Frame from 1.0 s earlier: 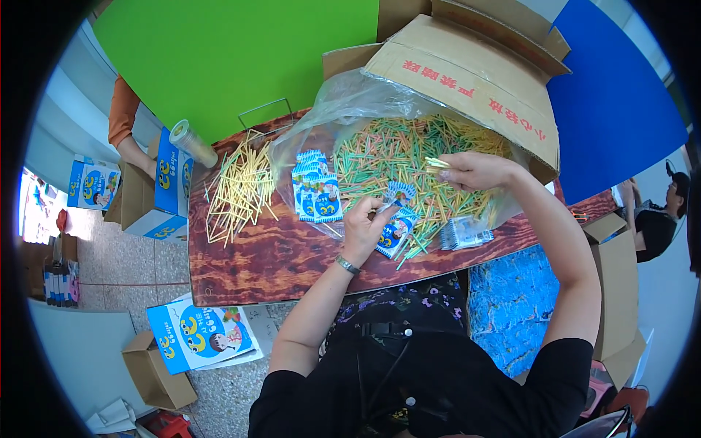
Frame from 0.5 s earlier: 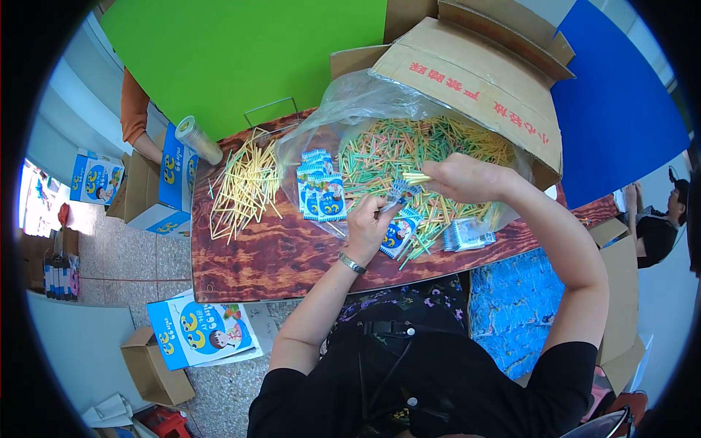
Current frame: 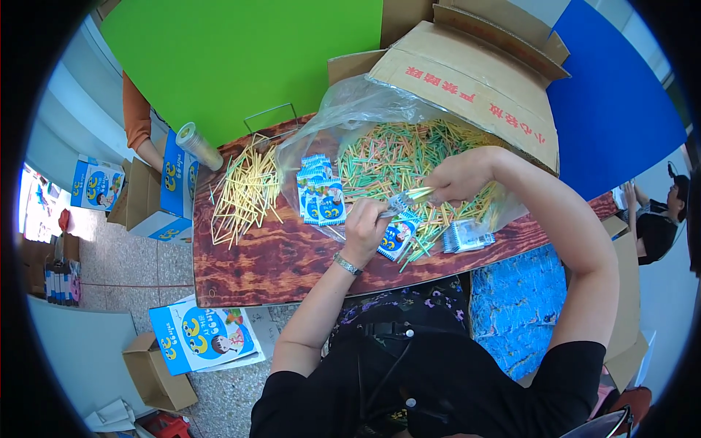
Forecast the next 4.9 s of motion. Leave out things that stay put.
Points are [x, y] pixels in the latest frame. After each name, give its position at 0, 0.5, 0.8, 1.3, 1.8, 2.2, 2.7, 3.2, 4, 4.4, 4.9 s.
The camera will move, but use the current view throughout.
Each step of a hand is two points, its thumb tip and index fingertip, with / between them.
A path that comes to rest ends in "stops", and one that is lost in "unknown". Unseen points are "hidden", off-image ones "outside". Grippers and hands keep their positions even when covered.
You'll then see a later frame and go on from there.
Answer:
small blue candy pouch: [394, 205] [400, 205] [399, 202] [398, 205] [360, 219] [325, 204] stops
small blue candy pouch: [398, 237] [398, 237] [398, 237] [398, 237] [398, 237] [398, 237] [398, 237] [405, 224] [414, 216] [412, 207] [400, 219]
left hand: [391, 212]/[386, 209] [396, 214]/[396, 201] [404, 215]/[394, 203] [406, 217]/[397, 204] [352, 220]/[353, 214] [317, 198]/[313, 197] [374, 222]/[367, 208] [399, 231]/[387, 202] [396, 224]/[393, 219] [399, 226]/[387, 225] [391, 227]/[377, 228]
right hand: [435, 203]/[444, 201] [433, 199]/[429, 184] [430, 159]/[412, 136] [415, 189]/[407, 148] [402, 207]/[399, 174] [403, 221]/[414, 210] [422, 205]/[425, 198] [411, 222]/[417, 213] [417, 216]/[417, 208] [413, 215]/[408, 207] [434, 162]/[427, 142]

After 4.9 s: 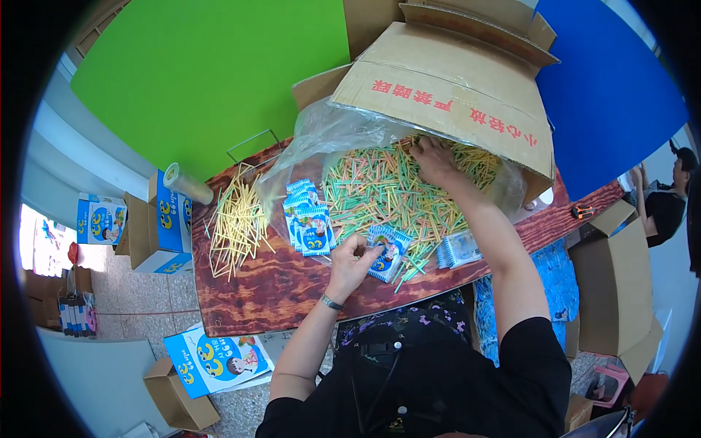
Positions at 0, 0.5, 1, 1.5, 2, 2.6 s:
small blue candy pouch: [380, 250] [382, 247] [381, 239] [375, 238] [384, 217] [381, 231]
bunch of colored candy sticks: hidden hidden [426, 165] [431, 169] [422, 228] [399, 207]
left hand: [381, 249]/[367, 251] [384, 249]/[373, 251] [386, 244]/[372, 249] [383, 242]/[370, 245] [394, 215]/[392, 202] [391, 238]/[375, 222]
right hand: [423, 171]/[413, 150] [428, 155]/[432, 152] [435, 172]/[439, 168] [436, 175]/[437, 179] [417, 235]/[420, 241] [413, 218]/[385, 192]

